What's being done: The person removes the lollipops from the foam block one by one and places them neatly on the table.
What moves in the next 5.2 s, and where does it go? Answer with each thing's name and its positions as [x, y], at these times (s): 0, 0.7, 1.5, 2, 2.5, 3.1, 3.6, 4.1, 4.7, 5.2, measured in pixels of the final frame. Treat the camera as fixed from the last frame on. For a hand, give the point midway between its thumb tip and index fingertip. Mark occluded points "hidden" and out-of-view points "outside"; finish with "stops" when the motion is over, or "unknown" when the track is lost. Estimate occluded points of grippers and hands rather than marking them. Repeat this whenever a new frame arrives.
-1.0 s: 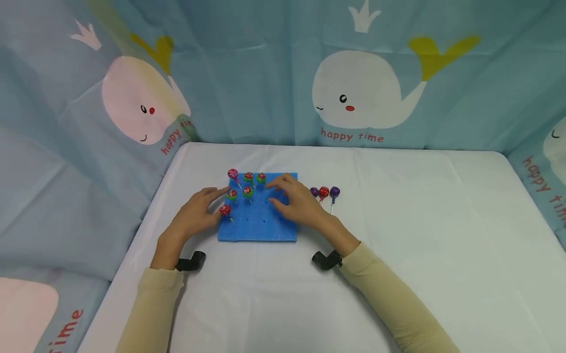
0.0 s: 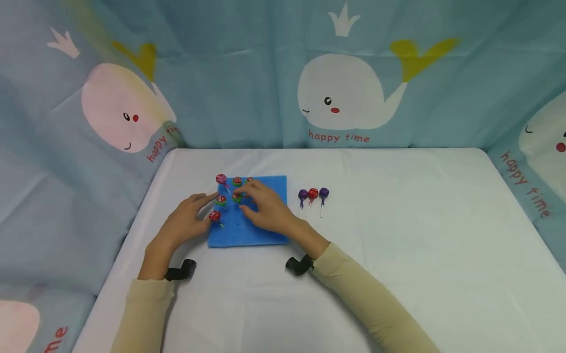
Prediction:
green and red wrapped lollipop: [237, 197] [235, 198] [235, 197] [236, 196] [240, 196] [265, 198] [284, 198] [301, 196] [311, 192] [321, 189]
right hand: [229, 202] [225, 203] [226, 201] [225, 198] [230, 200] [255, 200] [274, 200] [293, 197] [304, 193] [314, 189]

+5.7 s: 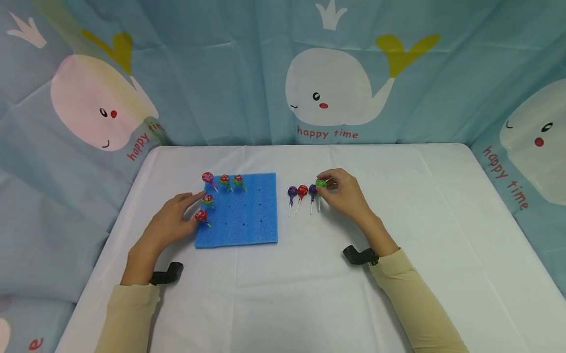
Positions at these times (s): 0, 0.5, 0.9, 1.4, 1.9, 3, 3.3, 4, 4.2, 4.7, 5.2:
right hand: [313, 185] [315, 186] [315, 187] [314, 188] [315, 185] [300, 185] [284, 188] [252, 198] [245, 202] [216, 207] [191, 214]

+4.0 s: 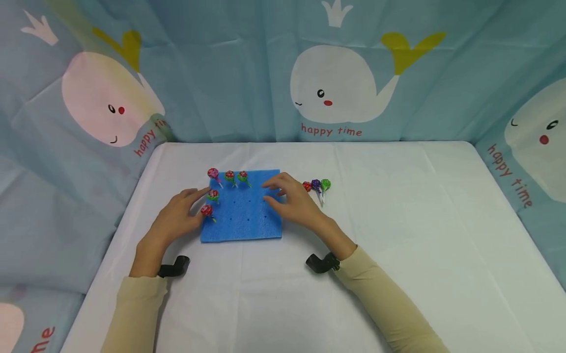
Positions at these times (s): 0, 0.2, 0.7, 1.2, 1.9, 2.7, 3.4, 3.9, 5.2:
red lollipop with yellow stick: [206, 211] [206, 211] [206, 211] [206, 211] [206, 211] [207, 212] [208, 211] [209, 209] [221, 199]
right hand: [257, 194] [250, 198] [221, 202] [197, 209] [193, 213] [197, 218] [198, 215] [197, 213] [209, 202]

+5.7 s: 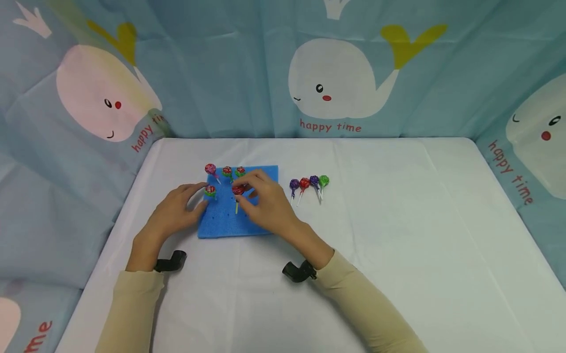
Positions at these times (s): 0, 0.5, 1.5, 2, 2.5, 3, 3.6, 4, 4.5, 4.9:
red lollipop with yellow stick: [238, 190] [269, 178] [317, 169] [324, 170] [334, 171] [335, 177] stops
right hand: [228, 193] [260, 180] [310, 170] [317, 171] [328, 171] [330, 178] [328, 178] [326, 180] stops

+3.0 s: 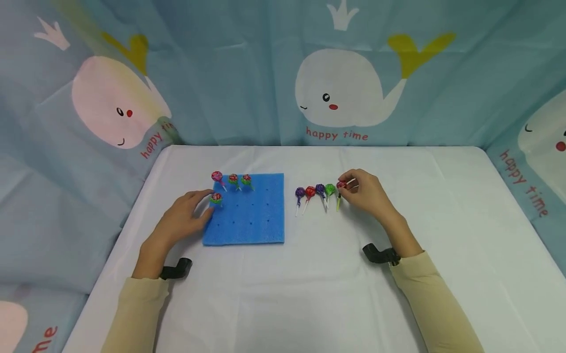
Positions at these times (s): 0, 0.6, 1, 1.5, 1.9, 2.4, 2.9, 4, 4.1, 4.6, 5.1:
right hand: [336, 186] [334, 186] [332, 187] [330, 187] [330, 184] [321, 186] [300, 186] [251, 182] [246, 180] [234, 184] [236, 184]

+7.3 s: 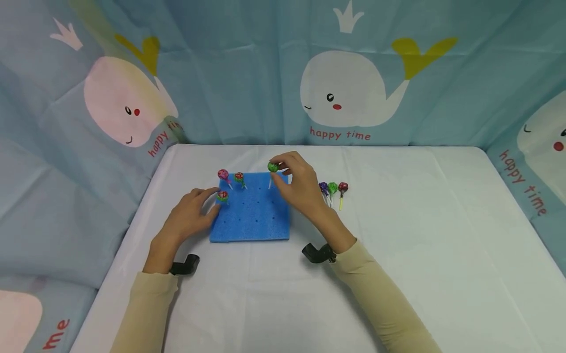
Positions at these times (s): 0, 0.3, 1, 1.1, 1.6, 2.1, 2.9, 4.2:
green and red wrapped lollipop: [272, 168] [287, 167] [315, 175] [320, 174] [336, 177] [342, 178] [352, 180] [351, 185]
right hand: [265, 167] [281, 168] [310, 174] [314, 174] [332, 177] [338, 178] [347, 180] [346, 185]

